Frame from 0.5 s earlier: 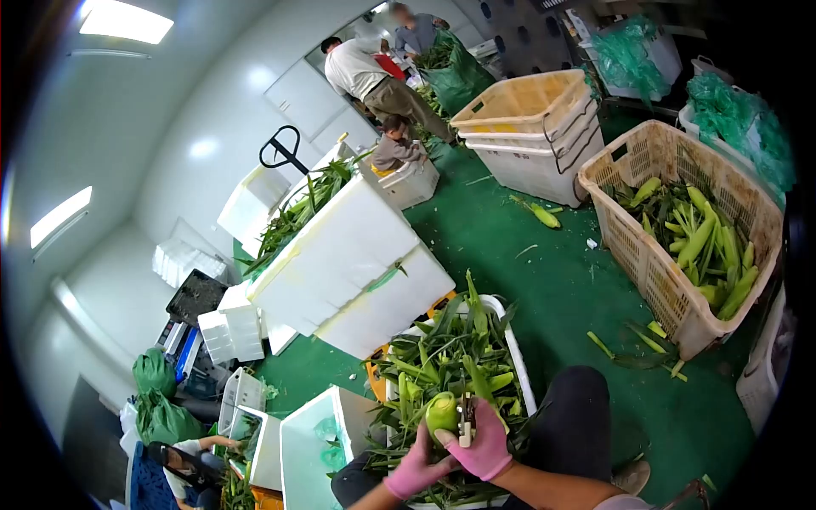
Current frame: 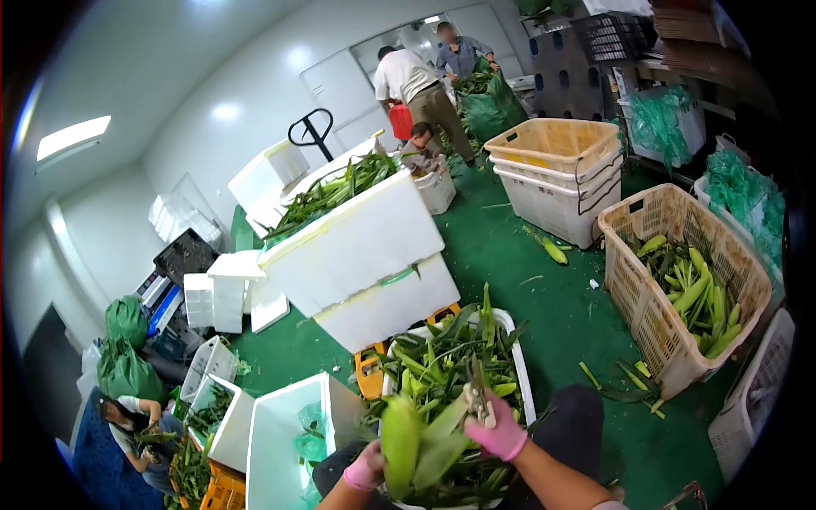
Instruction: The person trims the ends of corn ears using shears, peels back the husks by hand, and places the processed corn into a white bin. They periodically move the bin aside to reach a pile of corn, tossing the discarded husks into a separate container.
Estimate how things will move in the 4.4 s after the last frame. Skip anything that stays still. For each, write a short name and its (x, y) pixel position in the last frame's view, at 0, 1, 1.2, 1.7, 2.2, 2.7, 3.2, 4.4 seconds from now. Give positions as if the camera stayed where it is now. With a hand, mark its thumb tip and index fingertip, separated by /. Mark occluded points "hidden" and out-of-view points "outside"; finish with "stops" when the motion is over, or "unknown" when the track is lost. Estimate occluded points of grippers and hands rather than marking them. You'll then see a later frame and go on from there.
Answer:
pruning shears with red handles: (479, 398) (465, 463) (466, 468) (464, 468) (454, 479) (466, 446) (438, 461) outside
green corn ear: (400, 444) (409, 473) (415, 475) (398, 488) (406, 502) (416, 470) (412, 483) hidden
left hand: (390, 452)/(406, 427) (400, 455)/(428, 456) (419, 476)/(421, 460) (378, 482)/(424, 487) (389, 489)/(428, 508) (425, 482)/(415, 456) (438, 494)/(426, 466) outside
right hand: (465, 420)/(465, 398) (444, 484)/(454, 454) (448, 486)/(459, 458) (453, 487)/(455, 491) (448, 495)/(451, 494) (446, 469)/(448, 465) (416, 483)/(418, 473) outside

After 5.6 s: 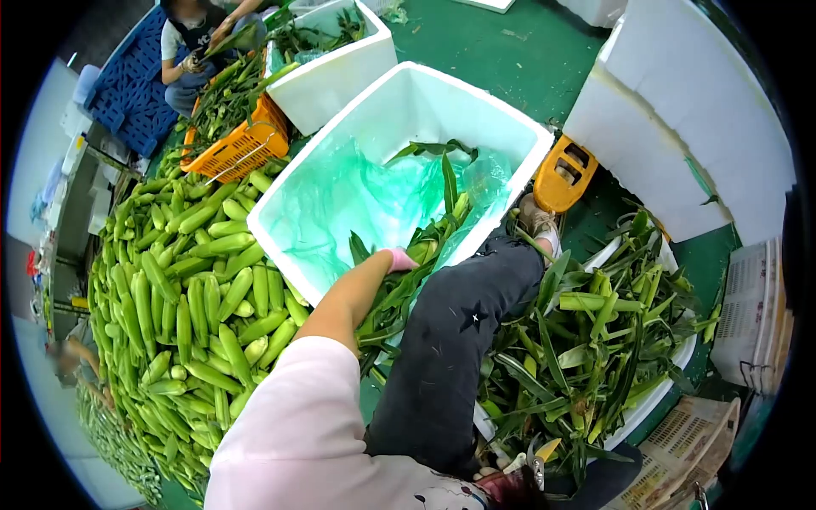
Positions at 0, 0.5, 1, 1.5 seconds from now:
pruning shears with red handles: (530, 468) (529, 491) (645, 472) (621, 477)
green corn ear with long stalk: (414, 265) (337, 177) (662, 416) (601, 461)
left hand: (420, 268)/(405, 262) (342, 166)/(350, 160) (627, 464)/(650, 414) (567, 496)/(598, 455)
right hand: (521, 486)/(503, 466) outside/(502, 487) (619, 494)/(657, 456) (606, 496)/(633, 466)

